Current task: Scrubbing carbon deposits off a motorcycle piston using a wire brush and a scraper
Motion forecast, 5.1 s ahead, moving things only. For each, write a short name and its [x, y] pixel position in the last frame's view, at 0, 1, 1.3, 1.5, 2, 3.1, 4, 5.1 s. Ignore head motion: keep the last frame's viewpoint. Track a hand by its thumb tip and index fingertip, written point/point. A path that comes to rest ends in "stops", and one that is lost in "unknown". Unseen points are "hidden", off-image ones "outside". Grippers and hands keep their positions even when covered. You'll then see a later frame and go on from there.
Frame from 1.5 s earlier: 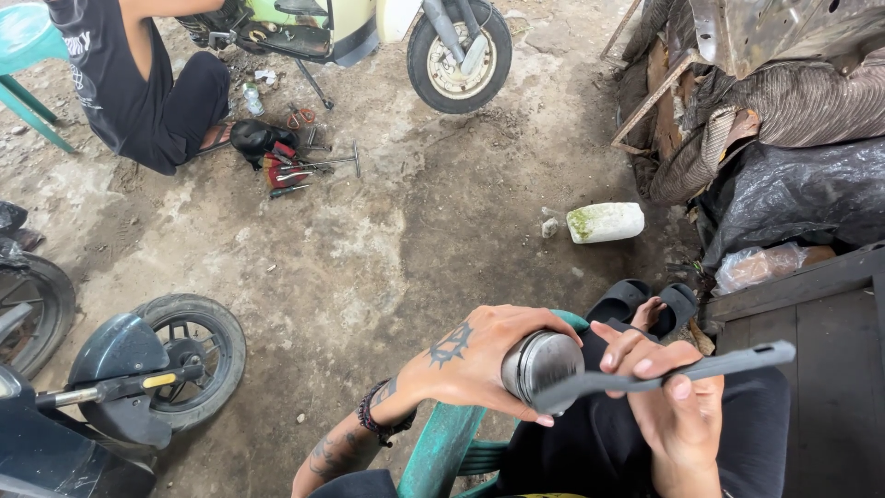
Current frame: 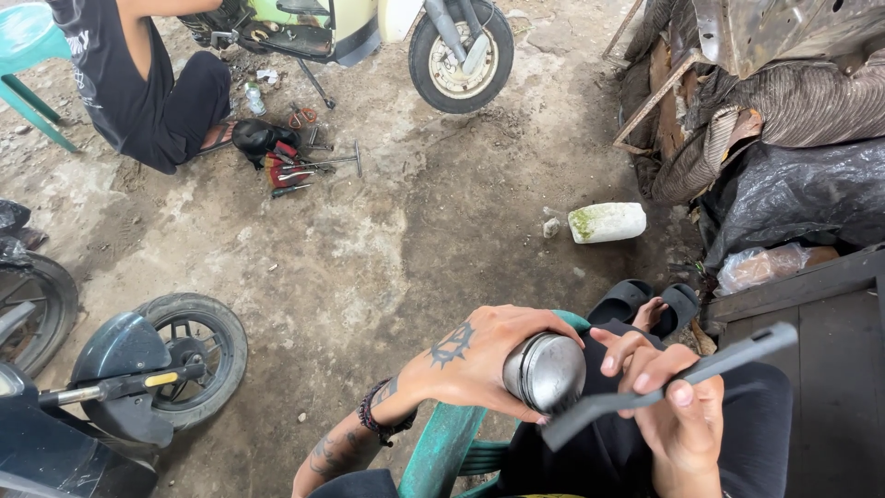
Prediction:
right hand: [676, 387]/[642, 393] [678, 380]/[641, 380] [676, 380]/[638, 376] [671, 381]/[634, 387] [680, 380]/[643, 386] [679, 385]/[637, 373] [682, 384]/[641, 382] [687, 387]/[656, 377]

